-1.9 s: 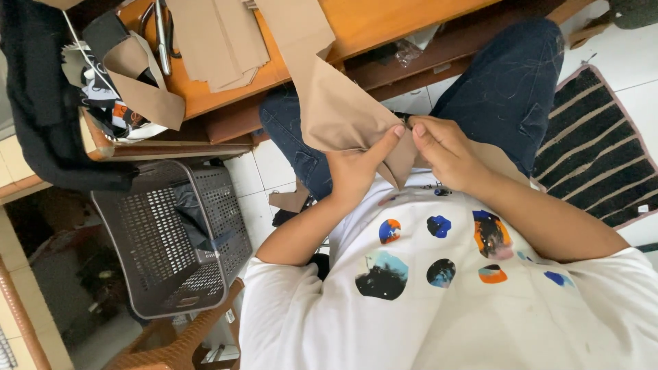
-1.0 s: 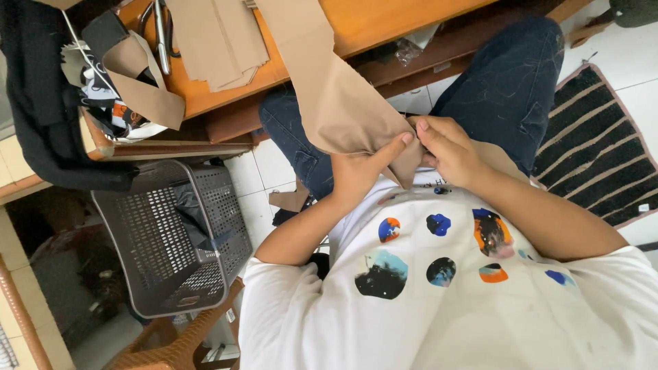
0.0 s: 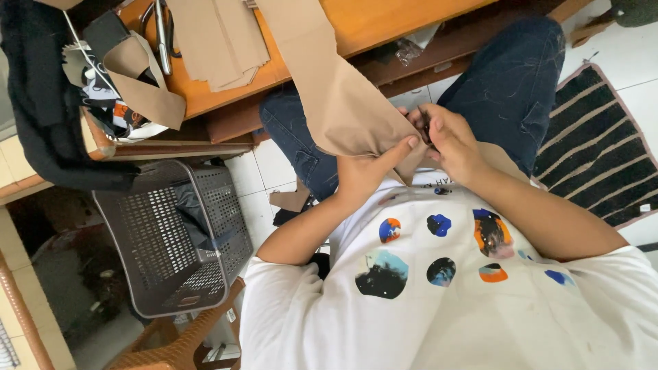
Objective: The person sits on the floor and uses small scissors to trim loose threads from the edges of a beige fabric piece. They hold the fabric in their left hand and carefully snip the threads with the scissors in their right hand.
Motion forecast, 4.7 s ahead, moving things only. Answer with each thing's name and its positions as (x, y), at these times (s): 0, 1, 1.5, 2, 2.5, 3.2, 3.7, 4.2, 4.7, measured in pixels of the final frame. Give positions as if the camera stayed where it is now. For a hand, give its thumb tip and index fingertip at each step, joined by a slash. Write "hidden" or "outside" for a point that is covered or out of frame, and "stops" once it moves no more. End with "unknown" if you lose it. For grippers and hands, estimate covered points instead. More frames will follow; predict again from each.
long beige fabric strip: (344, 108) (350, 95) (353, 97) (344, 104) (347, 104) (346, 106) (346, 106) (348, 103) (339, 93)
small black thread snips: (425, 132) (448, 121) (455, 118) (434, 131) (412, 121) (410, 122) (409, 120) (441, 129) (444, 129)
left hand: (418, 140)/(399, 115) (388, 135)/(368, 103) (392, 132)/(372, 100) (406, 129)/(379, 99) (406, 128)/(381, 101) (408, 130)/(387, 106) (408, 129)/(387, 105) (411, 130)/(393, 107) (386, 120)/(360, 84)
right hand: (423, 120)/(414, 136) (408, 128)/(413, 116) (415, 117)/(417, 110) (441, 112)/(415, 120) (426, 117)/(415, 140) (425, 116)/(420, 146) (426, 117)/(417, 149) (418, 123)/(415, 121) (412, 126)/(415, 127)

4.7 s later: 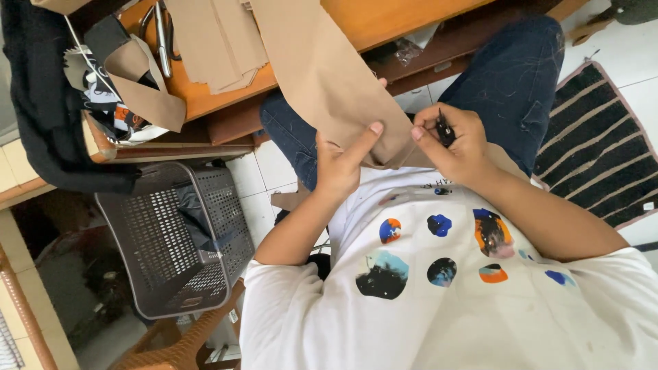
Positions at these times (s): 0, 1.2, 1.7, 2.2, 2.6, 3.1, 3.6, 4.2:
long beige fabric strip: (339, 95) (359, 99) (367, 101) (378, 103) (379, 102) (339, 103) (316, 118) (316, 118)
small black thread snips: (444, 129) (459, 109) (465, 103) (459, 104) (476, 100) (443, 124) (397, 131) (393, 130)
left hand: (386, 122)/(359, 85) (398, 134)/(383, 109) (403, 139)/(391, 116) (409, 143)/(399, 121) (403, 140)/(390, 120) (410, 132)/(389, 105) (387, 145)/(354, 121) (386, 144)/(348, 116)
right hand: (412, 127)/(415, 128) (422, 109)/(422, 106) (431, 102)/(427, 94) (423, 103)/(427, 96) (441, 94)/(437, 94) (449, 98)/(414, 113) (406, 119)/(412, 149) (404, 123)/(415, 155)

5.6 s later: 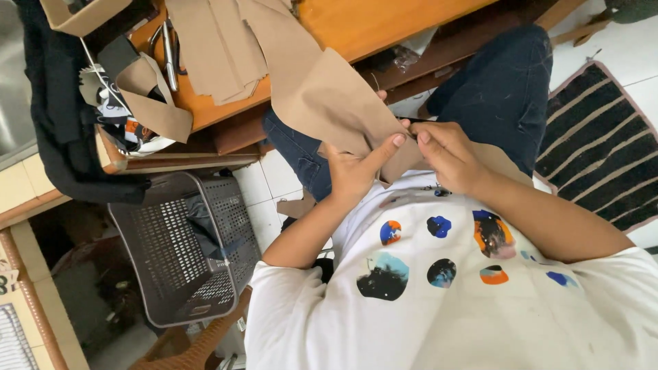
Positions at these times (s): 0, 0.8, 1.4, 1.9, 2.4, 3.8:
long beige fabric strip: (334, 105) (338, 107) (346, 107) (348, 107) (349, 106) (357, 110)
small black thread snips: (411, 126) (408, 129) (415, 134) (413, 132) (413, 130) (422, 137)
left hand: (397, 140)/(370, 102) (397, 138)/(371, 102) (412, 142)/(391, 114) (412, 142)/(388, 114) (416, 141)/(392, 114) (420, 146)/(395, 117)
right hand: (423, 126)/(428, 162) (420, 123)/(426, 160) (418, 126)/(426, 163) (425, 124)/(426, 163) (422, 122)/(424, 163) (418, 116)/(416, 153)

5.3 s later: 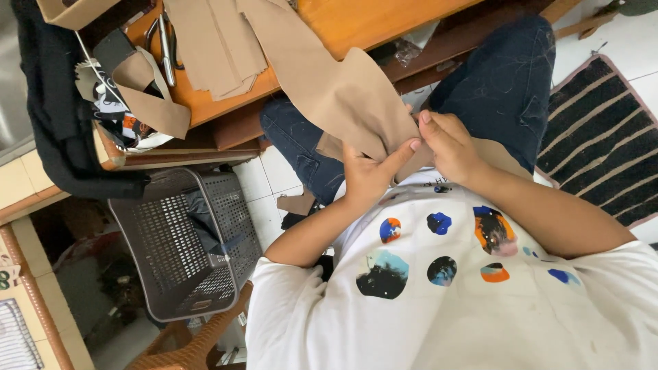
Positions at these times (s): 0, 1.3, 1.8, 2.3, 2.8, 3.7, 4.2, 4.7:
long beige fabric strip: (360, 103) (365, 104) (366, 103) (368, 108) (367, 107) (349, 103) (342, 33) outside
small black thread snips: hidden hidden hidden (442, 112) (458, 103) (449, 127) (438, 7) outside
left hand: (425, 143)/(398, 112) (432, 143)/(400, 110) (433, 144)/(406, 113) (432, 147)/(408, 118) (430, 148)/(407, 115) (338, 101)/(343, 50) (312, 22)/outside outside
right hand: (430, 109)/(428, 145) (429, 105)/(424, 147) (429, 107)/(429, 146) (456, 89)/(430, 128) (425, 101)/(425, 103) (419, 137)/(423, 137) (426, 28)/(428, 25) outside

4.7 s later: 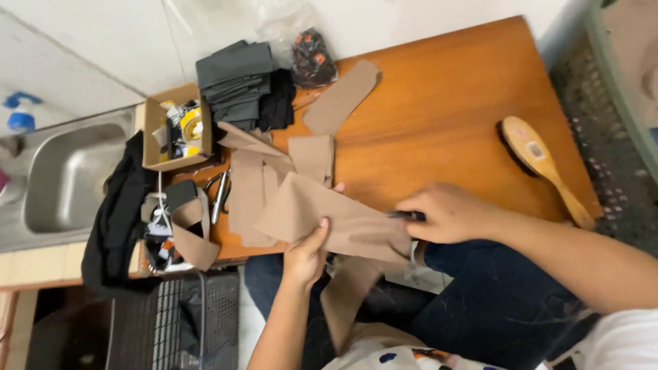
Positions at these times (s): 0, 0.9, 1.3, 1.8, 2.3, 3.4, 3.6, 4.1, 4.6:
long beige fabric strip: (341, 220) (336, 157) (325, 152) (304, 145) (315, 148) (349, 148) (341, 148) (335, 147) (342, 151)
small black thread snips: (410, 216) (423, 179) (414, 174) (396, 149) (385, 162) (402, 137) (398, 146) (403, 146) (403, 138)
left hand: (327, 218)/(327, 190) (310, 140)/(313, 122) (325, 173)/(316, 137) (325, 161)/(323, 137) (333, 169)/(332, 147) (348, 155)/(362, 154) (350, 155)/(359, 158) (353, 155)/(348, 147) (332, 150)/(345, 160)
right hand: (406, 225)/(414, 222) (398, 185)/(402, 190) (389, 178)/(390, 182) (367, 150)/(365, 139) (355, 172)/(355, 163) (375, 144)/(376, 141) (376, 148)/(372, 146) (376, 155)/(378, 150) (384, 142)/(384, 146)

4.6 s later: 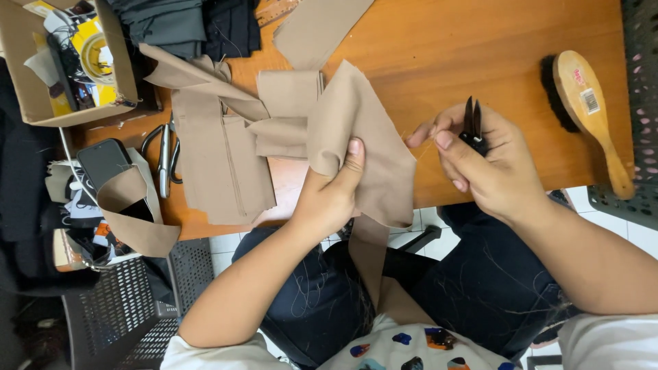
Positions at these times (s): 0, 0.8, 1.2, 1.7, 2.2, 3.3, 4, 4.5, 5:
long beige fabric strip: (370, 139) (355, 152) (359, 145) (371, 133) (363, 137) (353, 139) (358, 146) (356, 145) (350, 139)
small black thread snips: (473, 132) (448, 186) (448, 157) (452, 153) (440, 159) (421, 181) (422, 182) (420, 180) (429, 175)
left hand: (358, 141)/(370, 149) (334, 130)/(383, 124) (300, 101)/(324, 92) (392, 163)/(377, 121) (372, 134)/(364, 108) (396, 151)/(372, 124) (405, 163)/(380, 129) (407, 162)/(382, 128) (387, 146)/(373, 120)
right hand: (440, 133)/(439, 138) (411, 214)/(402, 197) (412, 165)/(414, 156) (415, 155)/(419, 145) (407, 167)/(411, 149) (421, 159)/(407, 190) (422, 156)/(410, 190) (421, 155)/(411, 190) (433, 148)/(413, 177)

